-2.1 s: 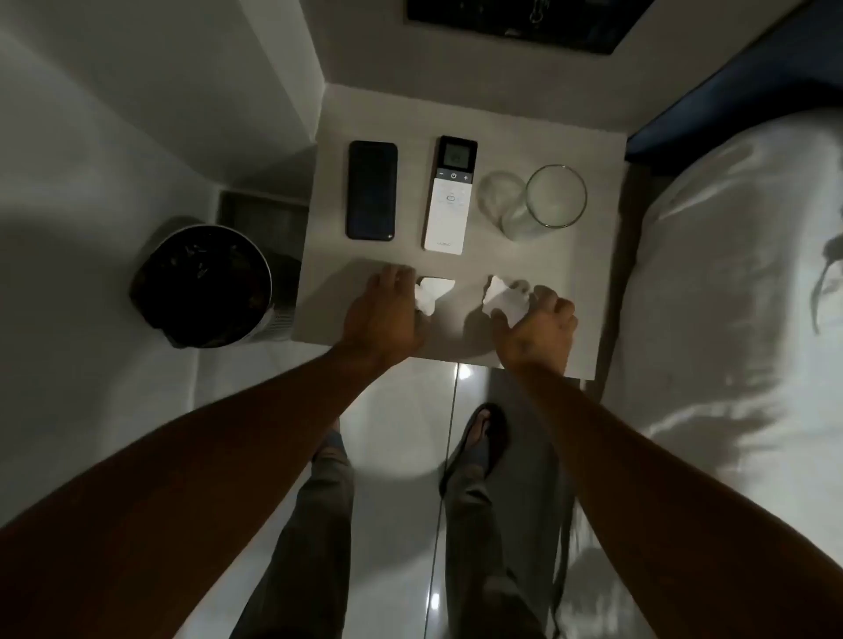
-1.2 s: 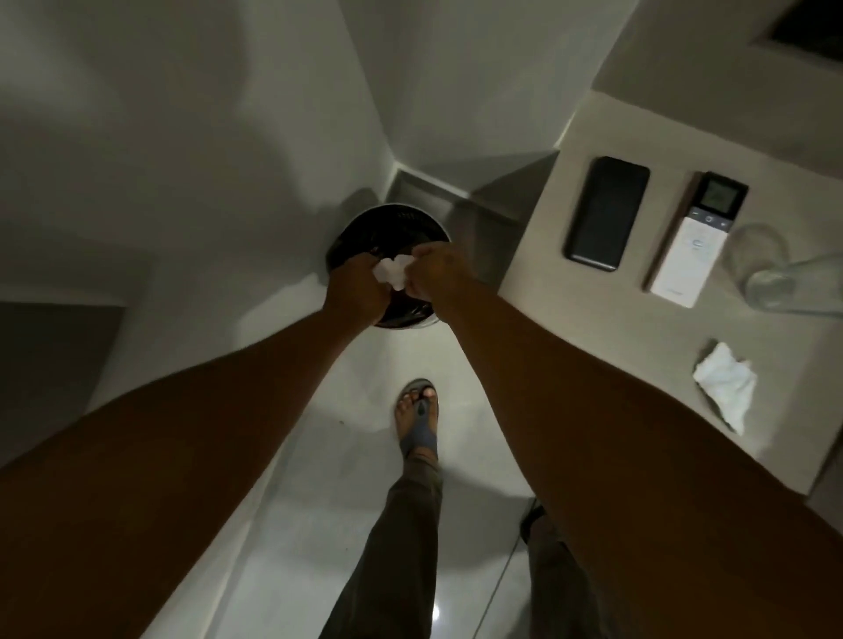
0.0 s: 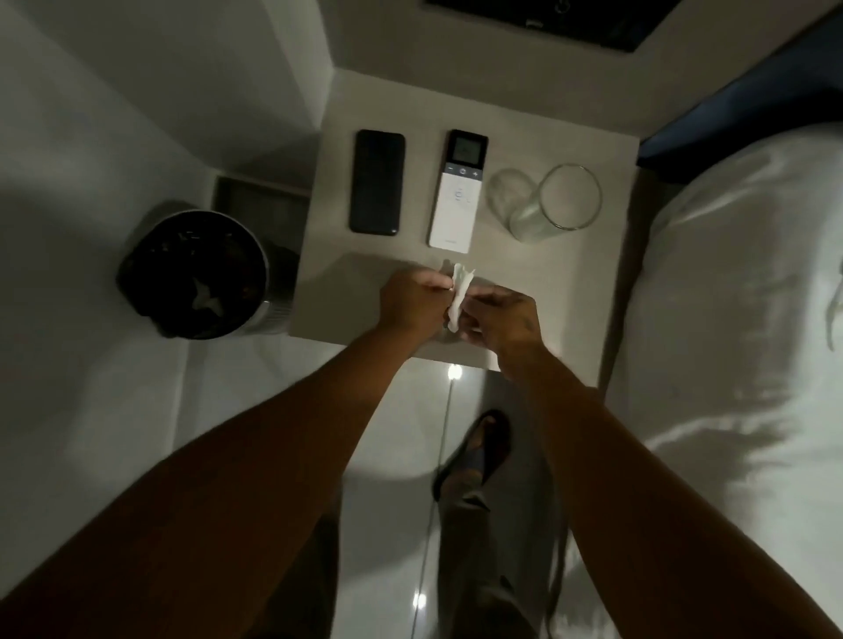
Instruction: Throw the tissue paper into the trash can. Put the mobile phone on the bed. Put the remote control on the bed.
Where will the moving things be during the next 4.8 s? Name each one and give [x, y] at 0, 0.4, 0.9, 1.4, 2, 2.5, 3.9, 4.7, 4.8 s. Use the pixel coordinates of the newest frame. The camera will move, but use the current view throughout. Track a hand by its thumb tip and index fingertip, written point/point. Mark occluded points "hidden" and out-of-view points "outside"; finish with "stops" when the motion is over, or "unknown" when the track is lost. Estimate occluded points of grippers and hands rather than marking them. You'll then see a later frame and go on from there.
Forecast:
crumpled white tissue: [458, 296] [194, 273] hidden hidden hidden hidden hidden hidden hidden
black mobile phone: [377, 182] [377, 182] [377, 182] [362, 226] outside outside stops
white and black remote control: [458, 191] [458, 191] [458, 191] [458, 191] [458, 191] [458, 191] outside outside outside
left hand: [443, 294]/[441, 286] [191, 289]/[189, 283] [303, 200]/[307, 192] [349, 255]/[350, 248] outside [717, 387]/[711, 379] [766, 505]/[815, 491] outside [743, 456]/[725, 449]
right hand: [455, 305]/[449, 297] [206, 287]/[212, 280] [380, 201]/[408, 177] [384, 239]/[383, 229] outside [836, 390]/outside [805, 538]/[810, 520] outside [832, 451]/outside

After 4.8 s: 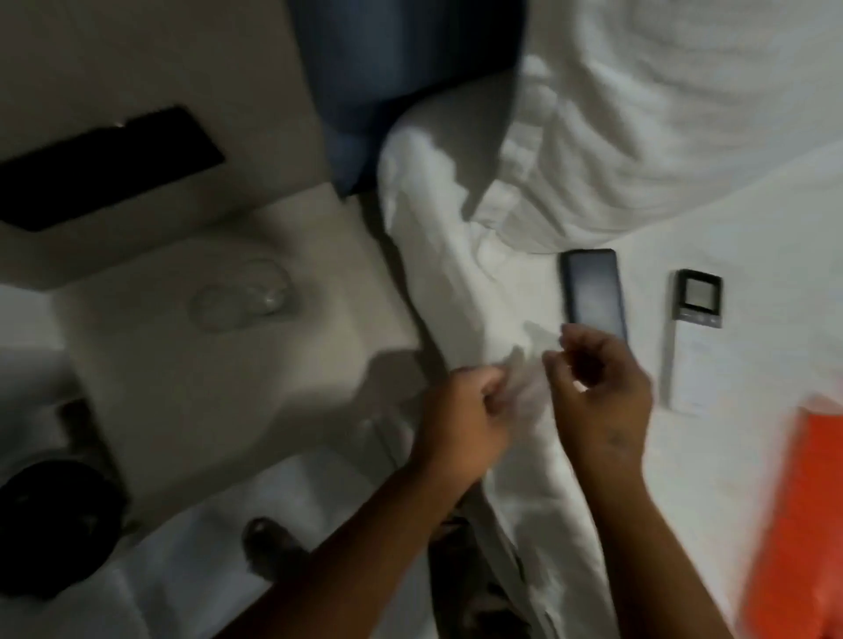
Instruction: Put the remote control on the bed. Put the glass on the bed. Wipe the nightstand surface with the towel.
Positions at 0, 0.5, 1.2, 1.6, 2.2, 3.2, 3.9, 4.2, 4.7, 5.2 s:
clear drinking glass: [258, 291] [264, 292] [534, 403] [731, 464] hidden [634, 465] stops
coral red towel: outside outside outside outside outside outside [341, 340] [333, 329] [316, 341] [226, 377]
left hand: [475, 405]/[473, 402] [258, 347]/[233, 300] [538, 460]/[552, 363] [726, 470]/[702, 418] outside/[814, 442] outside/[823, 347] [279, 325]/[265, 298] [217, 386]/[195, 347] [203, 381]/[183, 345] [198, 383]/[184, 350]
right hand: [520, 361]/[525, 341] [287, 330]/[298, 276] [519, 446]/[568, 389] [695, 486]/[676, 468] [806, 546]/[825, 544] outside [360, 366]/[390, 325] [308, 321]/[322, 281] [300, 347]/[308, 308] [217, 360]/[215, 330]

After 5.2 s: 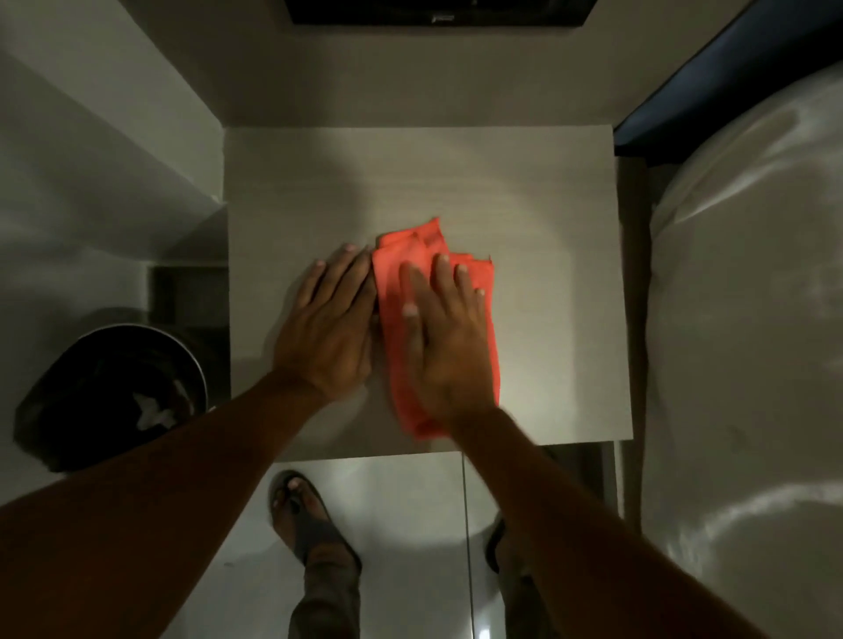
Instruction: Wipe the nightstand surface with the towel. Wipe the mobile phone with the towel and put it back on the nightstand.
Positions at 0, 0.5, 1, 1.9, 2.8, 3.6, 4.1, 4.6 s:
black mobile phone: hidden hidden hidden hidden outside [282, 383] [407, 402] [390, 399]
coral red towel: [435, 327] [441, 317] [296, 339] [396, 358] [601, 416] [368, 360] [399, 337] [399, 321]
left hand: [372, 315]/[369, 267] [441, 318]/[407, 259] [350, 365]/[319, 305] [424, 375]/[397, 312] outside [277, 391]/[278, 375] [409, 390]/[410, 376] [397, 361]/[407, 355]
right hand: [422, 298]/[425, 259] [510, 266]/[516, 225] [510, 267]/[518, 222] [507, 266]/[513, 224] outside [358, 355]/[415, 322] [385, 269]/[379, 261] [391, 330]/[399, 315]

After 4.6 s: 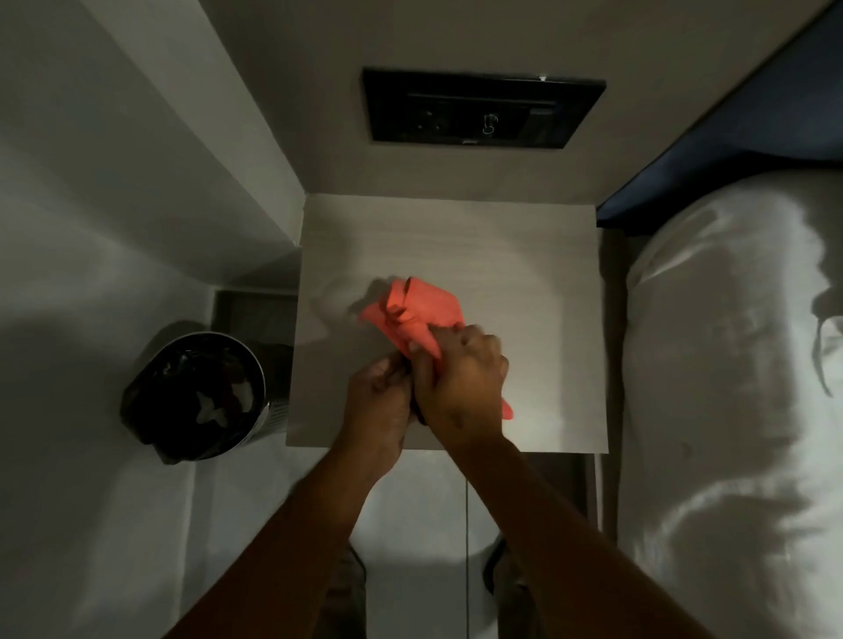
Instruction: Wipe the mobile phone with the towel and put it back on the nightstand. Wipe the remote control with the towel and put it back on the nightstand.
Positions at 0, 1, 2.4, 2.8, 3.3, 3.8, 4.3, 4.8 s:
black mobile phone: [416, 395] [358, 312] hidden [348, 307] stops
white and black remote control: hidden hidden outside outside [391, 320] [446, 362] [457, 289] [437, 296]
coral red towel: [428, 336] [452, 381] [456, 367] [456, 367] [434, 355] [457, 318] [482, 368] [506, 411]
left hand: [423, 368]/[431, 363] [354, 320]/[353, 310] outside outside [395, 348]/[393, 333] [439, 356]/[450, 352] [443, 299]/[454, 303] [423, 303]/[424, 321]
right hand: [422, 343]/[427, 335] [446, 396]/[453, 374] outside outside [423, 349]/[449, 319] [433, 295]/[425, 272] [479, 305]/[446, 315] [519, 369]/[506, 372]

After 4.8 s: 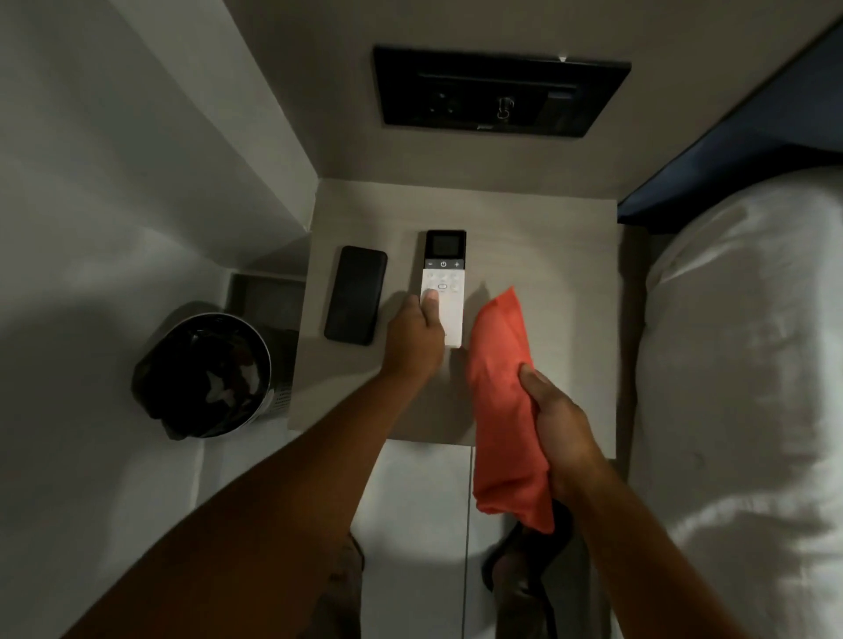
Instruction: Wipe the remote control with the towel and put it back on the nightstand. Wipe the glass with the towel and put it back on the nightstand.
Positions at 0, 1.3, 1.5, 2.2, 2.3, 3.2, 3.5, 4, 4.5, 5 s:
clear drinking glass: outside outside outside outside [775, 452] [537, 347] [550, 332] [578, 338] [545, 280] [544, 288]
coral red towel: [508, 408] [526, 376] [526, 376] [526, 376] [526, 376] [555, 351] [586, 349] [569, 445] [567, 429] [570, 394]
left hand: [429, 294]/[430, 313] [622, 366]/[596, 341] outside outside [721, 483]/[696, 419] [530, 306]/[532, 329] [578, 326]/[557, 328] [598, 351]/[584, 334] [571, 319]/[544, 271] [558, 323]/[535, 278]
right hand: [523, 366]/[510, 369] [782, 429]/[816, 407] outside outside [804, 391]/[779, 406] [562, 307]/[537, 300] [603, 302]/[564, 301] [575, 366]/[543, 366] [585, 372]/[562, 374] [570, 364]/[572, 366]

